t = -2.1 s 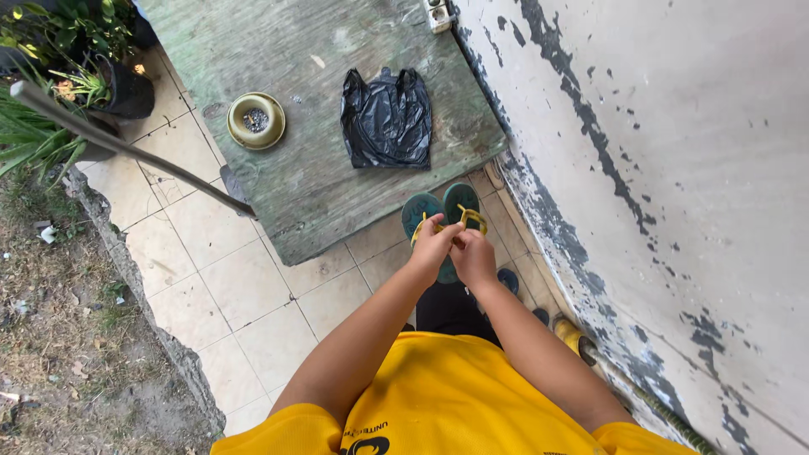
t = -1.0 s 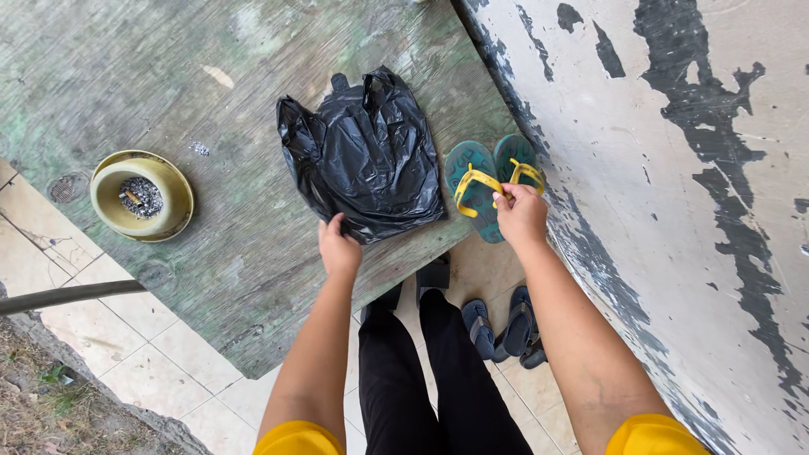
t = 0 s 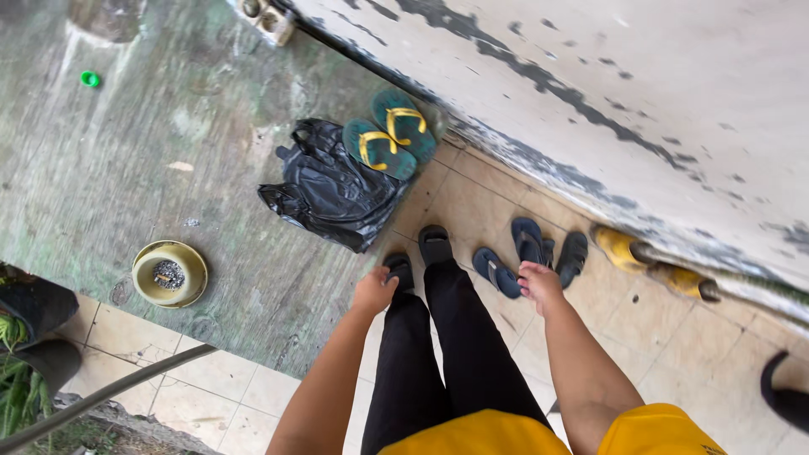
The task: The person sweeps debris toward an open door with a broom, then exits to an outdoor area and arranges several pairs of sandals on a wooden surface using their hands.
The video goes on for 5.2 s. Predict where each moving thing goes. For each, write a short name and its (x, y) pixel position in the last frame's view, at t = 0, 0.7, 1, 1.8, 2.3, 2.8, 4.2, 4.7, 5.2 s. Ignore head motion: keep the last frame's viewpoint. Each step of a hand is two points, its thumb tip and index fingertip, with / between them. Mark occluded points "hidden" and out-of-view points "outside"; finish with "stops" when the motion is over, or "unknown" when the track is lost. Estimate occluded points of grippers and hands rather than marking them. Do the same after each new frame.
navy flip-flop: (496, 272) (496, 272) (496, 272) (494, 269) (451, 293) (348, 240) hidden (349, 230) (349, 230)
navy flip-flop: (527, 243) (527, 243) (527, 243) (528, 244) (475, 267) (362, 206) hidden (377, 198) (377, 198)
black two-strap sandal: (547, 252) (547, 252) (547, 252) (547, 252) (547, 252) hidden (539, 259) (473, 299) (330, 322)
black two-strap sandal: (571, 258) (571, 258) (571, 258) (571, 258) (571, 258) (571, 258) (574, 255) (516, 286) (367, 275)
left hand: (396, 280)/(385, 270) (470, 326)/(459, 319) (487, 338)/(471, 326) (495, 278)/(477, 270) (446, 300)/(438, 297) (343, 248)/(330, 243) (519, 273)/(524, 269) (463, 315)/(464, 311) (346, 320)/(348, 311)
right hand: (519, 267)/(517, 262) (563, 334)/(560, 328) (555, 348)/(553, 344) (509, 258)/(514, 252) (480, 277)/(485, 279) (382, 204)/(379, 196) (592, 258)/(585, 256) (523, 286)/(528, 286) (393, 259)/(393, 251)

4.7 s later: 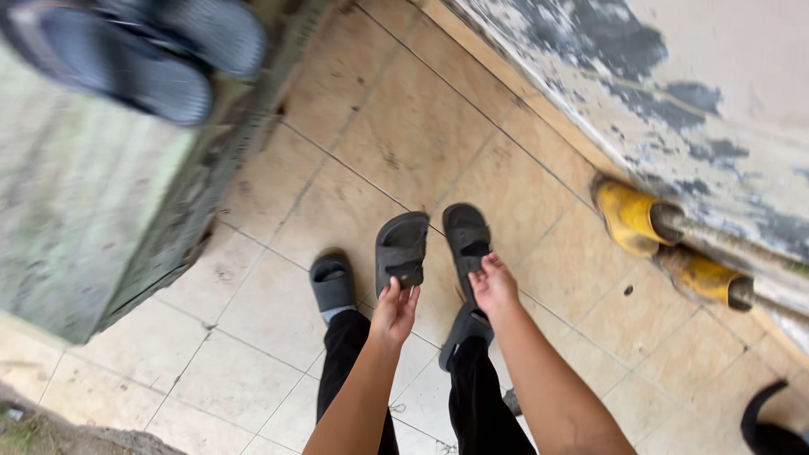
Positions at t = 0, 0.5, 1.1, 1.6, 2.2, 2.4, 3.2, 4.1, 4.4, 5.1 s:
black two-strap sandal: (401, 257) (89, 258) (18, 210) stops
black two-strap sandal: (469, 246) (158, 172) (63, 145) stops
long-handled hoe: outside outside outside outside outside outside outside outside outside (239, 357)
left hand: (392, 279)/(396, 275) (186, 260)/(191, 246) (190, 242)/(223, 227) (120, 403)/(140, 388) outside outside outside outside unknown
right hand: (484, 252)/(490, 252) (267, 169)/(267, 155) (248, 192)/(247, 182) (218, 256)/(224, 244) outside outside outside outside outside (510, 384)/(499, 352)

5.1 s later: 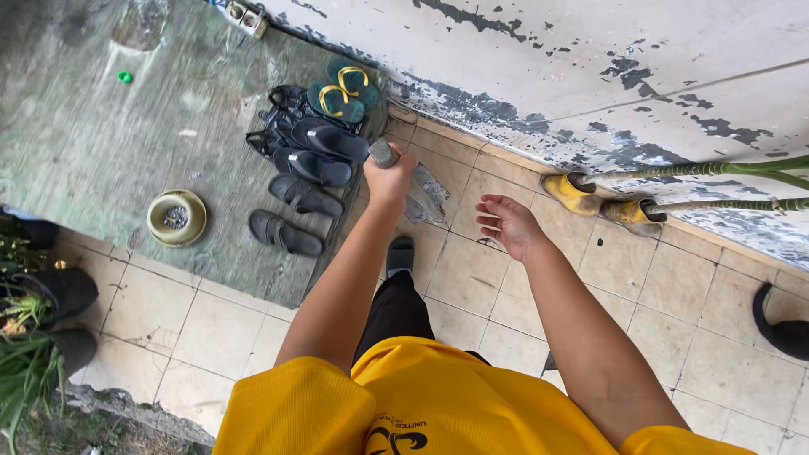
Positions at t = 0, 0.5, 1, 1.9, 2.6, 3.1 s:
long-handled hoe: (410, 183) (397, 124) (369, 114) (353, 112) hidden hidden
left hand: (411, 158)/(399, 154) (392, 97)/(382, 104) (366, 97)/(357, 102) (484, 191)/(471, 185) (719, 370)/(711, 356) outside
right hand: (488, 204)/(483, 200) (474, 162)/(468, 161) (464, 156)/(459, 155) (591, 247)/(585, 242) (760, 429)/(750, 418) outside

